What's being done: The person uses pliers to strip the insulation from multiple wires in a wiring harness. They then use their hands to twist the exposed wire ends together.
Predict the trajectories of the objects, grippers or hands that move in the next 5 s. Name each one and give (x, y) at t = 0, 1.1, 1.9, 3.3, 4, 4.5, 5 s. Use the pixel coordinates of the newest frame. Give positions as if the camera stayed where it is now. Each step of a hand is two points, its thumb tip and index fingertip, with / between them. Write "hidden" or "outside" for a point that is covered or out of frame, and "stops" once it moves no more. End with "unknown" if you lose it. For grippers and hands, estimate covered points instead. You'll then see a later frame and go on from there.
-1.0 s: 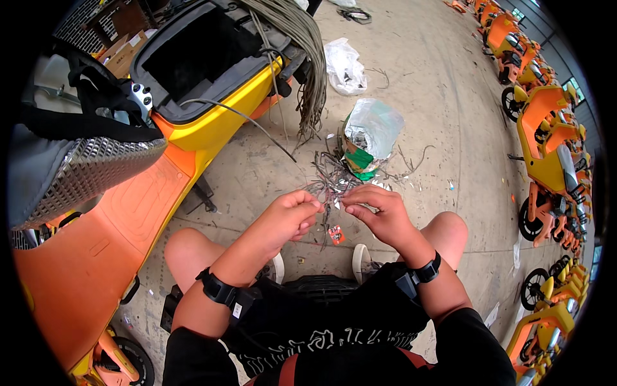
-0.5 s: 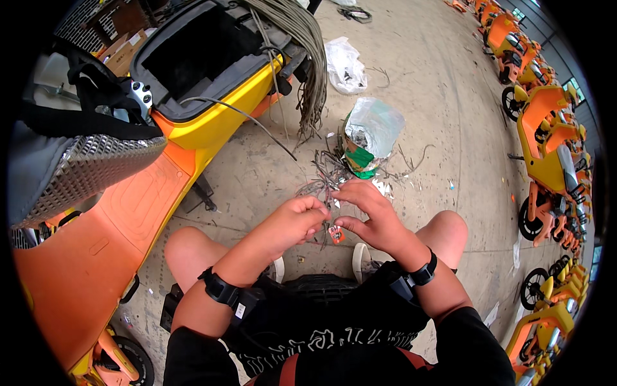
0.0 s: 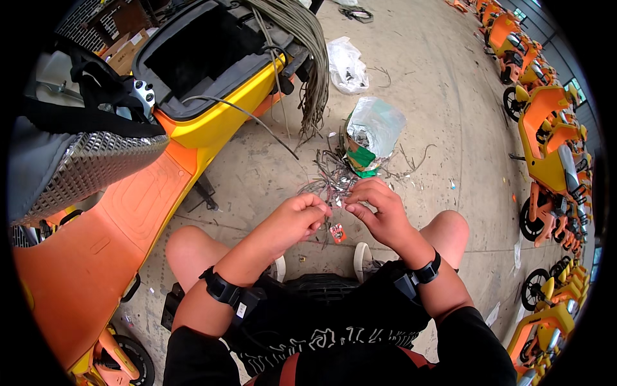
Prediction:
thin wire strands: (336, 208) (337, 217) (345, 215) (344, 197) (341, 208) (347, 215) (355, 213)
left hand: (326, 209)/(329, 215) (333, 217)/(334, 224) (332, 223)/(334, 229) (320, 193)/(324, 202) (338, 214)/(335, 215) (345, 221)/(340, 221) (344, 221)/(341, 217)
right hand: (348, 211)/(350, 201) (346, 219)/(345, 213) (363, 210)/(364, 205) (365, 196)/(364, 185) (345, 220)/(345, 202) (352, 211)/(356, 214) (363, 198)/(371, 218)

